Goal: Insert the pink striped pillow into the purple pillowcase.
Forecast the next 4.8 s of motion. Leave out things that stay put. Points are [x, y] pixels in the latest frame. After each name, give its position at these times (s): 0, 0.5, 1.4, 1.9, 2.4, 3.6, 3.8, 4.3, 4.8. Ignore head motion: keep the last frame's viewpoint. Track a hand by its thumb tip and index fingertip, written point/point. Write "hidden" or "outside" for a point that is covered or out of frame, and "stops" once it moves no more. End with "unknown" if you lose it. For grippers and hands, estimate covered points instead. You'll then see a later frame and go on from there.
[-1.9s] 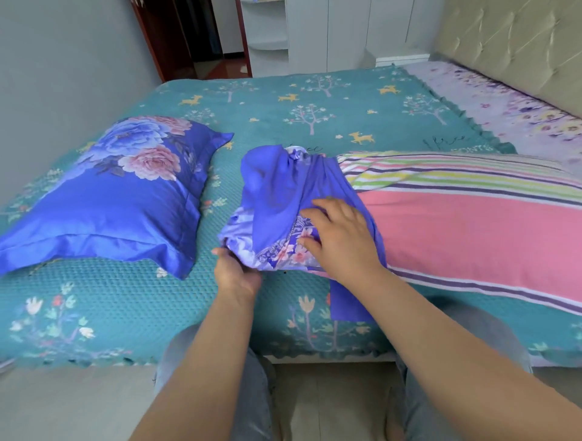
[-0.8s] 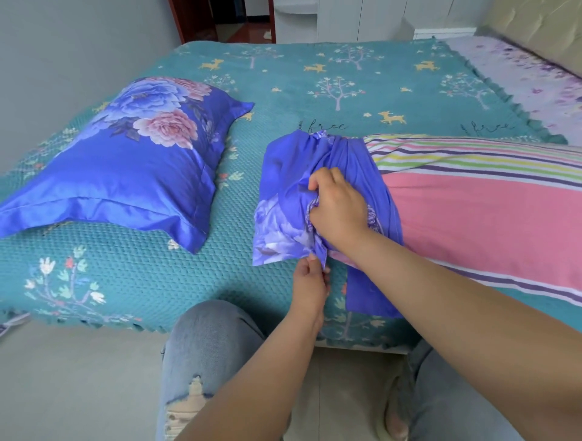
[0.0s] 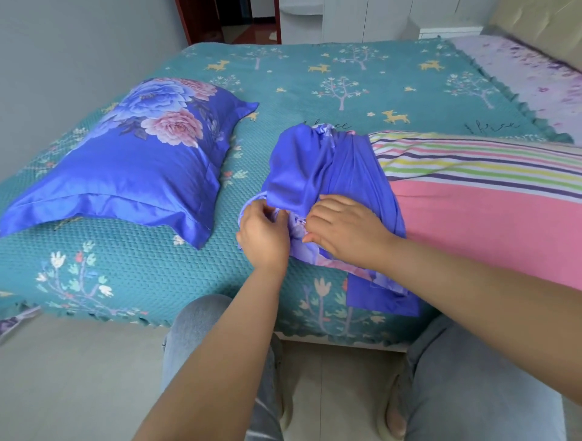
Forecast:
purple floral pillowcase: [329, 186] [328, 185] [326, 185] [330, 195] [338, 195] [311, 195] [323, 208] [324, 198] [326, 228]
pink striped pillow: [477, 205] [477, 205] [477, 205] [477, 205] [507, 199] [516, 201] [526, 204] [550, 186] [562, 208]
left hand: [281, 211]/[275, 215] [273, 232]/[273, 234] [278, 242]/[286, 243] [311, 246]/[313, 252] [347, 235]/[351, 238] [358, 190]/[350, 198] [396, 211]/[391, 213] [396, 228]/[372, 241] [326, 132]/[315, 137]
right hand: [305, 233]/[317, 228] [319, 219]/[306, 218] [315, 233]/[291, 227] [340, 243]/[344, 246] [354, 216]/[347, 220] [370, 179]/[375, 178] [384, 165]/[375, 171] [352, 151]/[377, 149] [374, 155]/[378, 160]

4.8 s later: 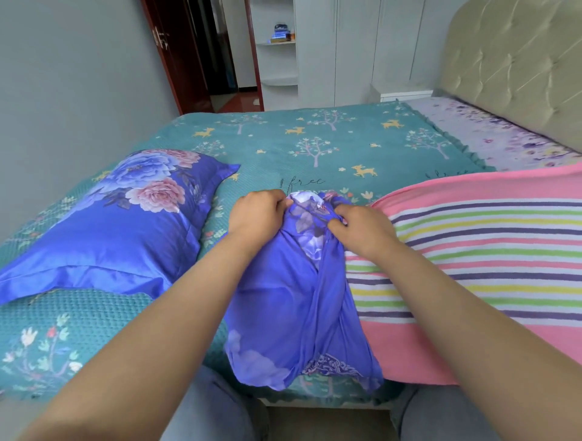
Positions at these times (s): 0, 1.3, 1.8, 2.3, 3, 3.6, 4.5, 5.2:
purple floral pillowcase: [296, 286] [272, 308] [265, 335] [275, 338] [289, 319] [283, 245] [292, 260] [291, 260]
pink striped pillow: [482, 264] [451, 253] [442, 249] [432, 245] [440, 227] [463, 242] [457, 249] [447, 238]
left hand: [288, 199]/[280, 202] [241, 238]/[245, 239] [250, 238]/[250, 246] [249, 222]/[249, 247] [241, 216]/[247, 219] [212, 169]/[222, 171] [225, 196]/[230, 190] [269, 243]/[253, 231]
right hand: [332, 216]/[338, 220] [292, 223]/[309, 200] [266, 263]/[304, 259] [282, 230]/[301, 252] [304, 226]/[311, 232] [411, 125]/[415, 123] [409, 138]/[416, 146] [330, 215]/[344, 223]

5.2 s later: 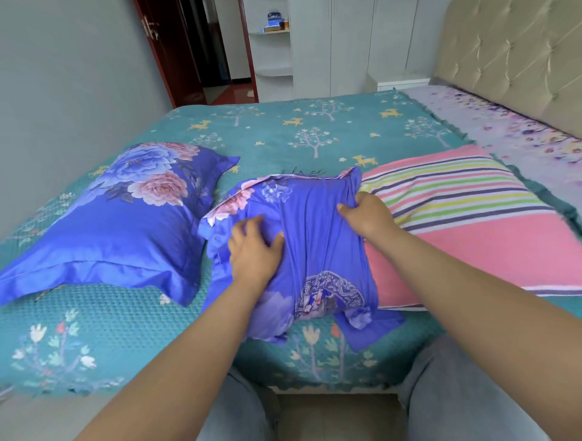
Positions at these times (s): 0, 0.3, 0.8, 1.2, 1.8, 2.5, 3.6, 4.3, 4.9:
purple floral pillowcase: [300, 250] [296, 249] [321, 231] [321, 239] [321, 222] [320, 218] [352, 263] [334, 244] [327, 246]
pink striped pillow: [459, 223] [464, 222] [484, 228] [479, 224] [484, 195] [485, 156] [519, 118] [544, 151] [511, 232]
left hand: [278, 233]/[261, 222] [265, 243]/[261, 263] [250, 192]/[247, 201] [251, 217]/[243, 227] [288, 251]/[266, 218] [237, 169]/[243, 188] [266, 217]/[271, 180] [233, 130]/[214, 128] [242, 231]/[239, 241]
right hand: [338, 203]/[352, 212] [350, 200]/[359, 212] [403, 231]/[409, 233] [403, 227]/[416, 239] [394, 228]/[389, 236] [403, 163]/[404, 172] [377, 154]/[385, 159] [360, 133]/[378, 116] [328, 204]/[329, 190]

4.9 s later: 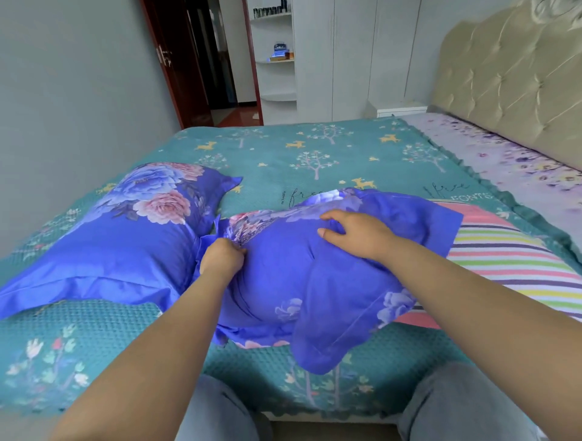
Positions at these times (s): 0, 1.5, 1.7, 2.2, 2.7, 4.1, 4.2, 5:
purple floral pillowcase: [323, 268] [336, 265] [342, 265] [317, 274] [314, 281] [315, 270] [313, 268] [323, 267]
pink striped pillow: [500, 259] [487, 264] [487, 264] [487, 264] [487, 264] [487, 264] [487, 264] [499, 269]
left hand: [240, 252]/[238, 261] [300, 217]/[297, 220] [313, 217]/[321, 219] [277, 273]/[266, 280] [283, 289]/[274, 288] [295, 345]/[290, 327] [266, 330]/[271, 328] [243, 289]/[232, 297]
right hand: [324, 228]/[325, 213] [306, 281]/[298, 256] [308, 281]/[298, 260] [304, 267]/[304, 240] [308, 269]/[305, 240] [280, 305]/[296, 269] [300, 314]/[298, 277] [338, 318]/[350, 322]

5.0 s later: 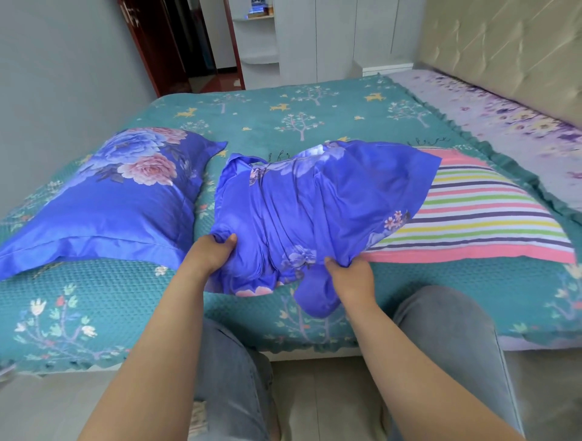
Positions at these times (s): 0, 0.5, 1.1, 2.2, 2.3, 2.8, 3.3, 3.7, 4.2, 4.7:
purple floral pillowcase: [309, 211] [301, 206] [309, 206] [320, 220] [320, 221] [319, 225] [321, 224] [307, 230] [306, 233] [314, 231]
pink striped pillow: [473, 209] [469, 202] [489, 197] [475, 209] [472, 210] [453, 208] [458, 186] [454, 173] [464, 169] [471, 146]
left hand: [235, 236]/[225, 246] [215, 214]/[206, 223] [201, 205]/[193, 217] [286, 188]/[269, 183] [295, 188]/[271, 185] [358, 184]/[361, 194] [344, 220]/[332, 229] [275, 180]/[267, 175] [216, 164]/[219, 183] [202, 166]/[215, 169]
right hand: [325, 255]/[336, 260] [328, 209]/[350, 228] [399, 197]/[423, 204] [349, 181]/[375, 173] [349, 185]/[374, 178] [363, 193]/[364, 205] [335, 158]/[360, 139] [312, 174]/[334, 174] [321, 168]/[337, 169] [330, 146]/[354, 147]

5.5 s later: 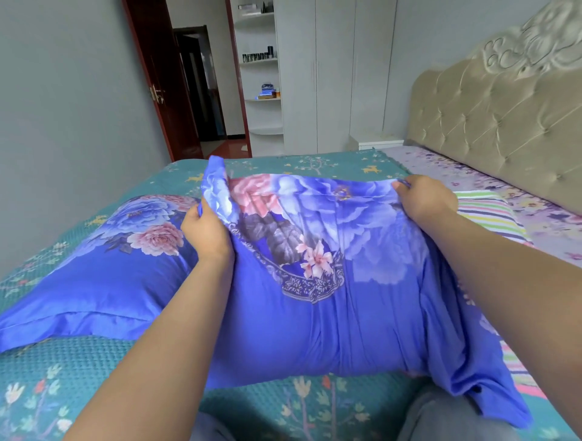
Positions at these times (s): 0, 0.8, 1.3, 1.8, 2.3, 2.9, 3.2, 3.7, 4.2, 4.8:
purple floral pillowcase: [341, 277] [335, 300] [318, 225] [327, 260] [319, 263] [330, 264] [328, 268] [321, 267] [320, 265] [318, 256]
pink striped pillow: [486, 216] [501, 302] [493, 185] [495, 191] [496, 193] [494, 208] [477, 204] [471, 205] [475, 208] [513, 177]
left hand: [212, 198]/[212, 215] [208, 225]/[220, 232] [180, 156]/[198, 158] [186, 232]/[195, 239] [249, 205]/[234, 187] [351, 201]/[345, 207] [331, 213]/[325, 216] [198, 205]/[190, 184] [221, 206]/[224, 215] [186, 187]/[193, 198]
right hand: [397, 177]/[403, 188] [377, 210]/[393, 209] [402, 133]/[421, 140] [396, 178]/[423, 181] [402, 180]/[423, 188] [393, 184]/[402, 201] [366, 191]/[383, 196] [348, 226]/[368, 198] [353, 219]/[379, 195] [414, 142]/[422, 148]

